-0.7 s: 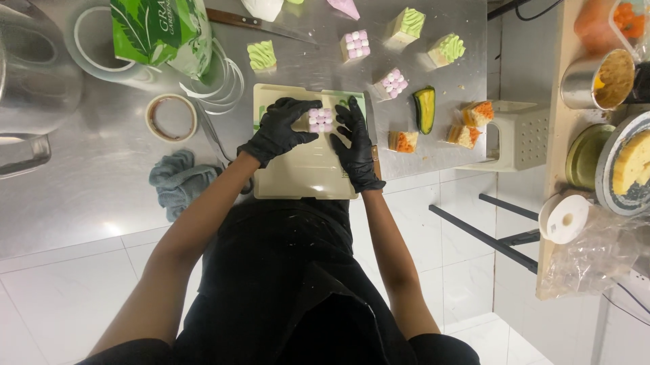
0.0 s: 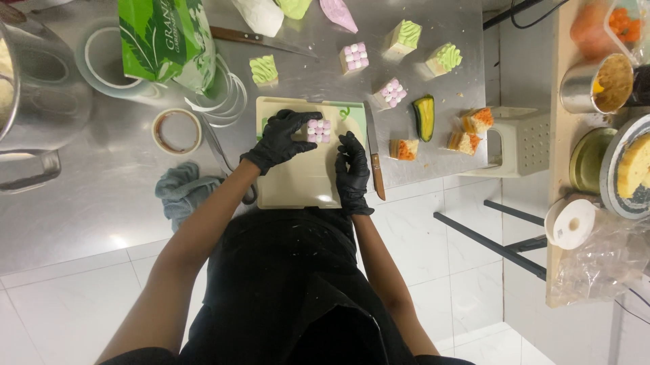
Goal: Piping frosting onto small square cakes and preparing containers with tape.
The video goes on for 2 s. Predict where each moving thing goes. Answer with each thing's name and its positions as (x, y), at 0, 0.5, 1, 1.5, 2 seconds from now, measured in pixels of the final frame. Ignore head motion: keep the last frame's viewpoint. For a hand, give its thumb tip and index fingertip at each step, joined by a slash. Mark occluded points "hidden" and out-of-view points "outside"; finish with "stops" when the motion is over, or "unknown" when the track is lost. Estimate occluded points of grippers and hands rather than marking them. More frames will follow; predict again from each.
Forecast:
right hand: (340, 157)/(346, 137) (322, 149)/(336, 126) (336, 144)/(346, 121) (324, 151)/(335, 110) (323, 153)/(332, 110)

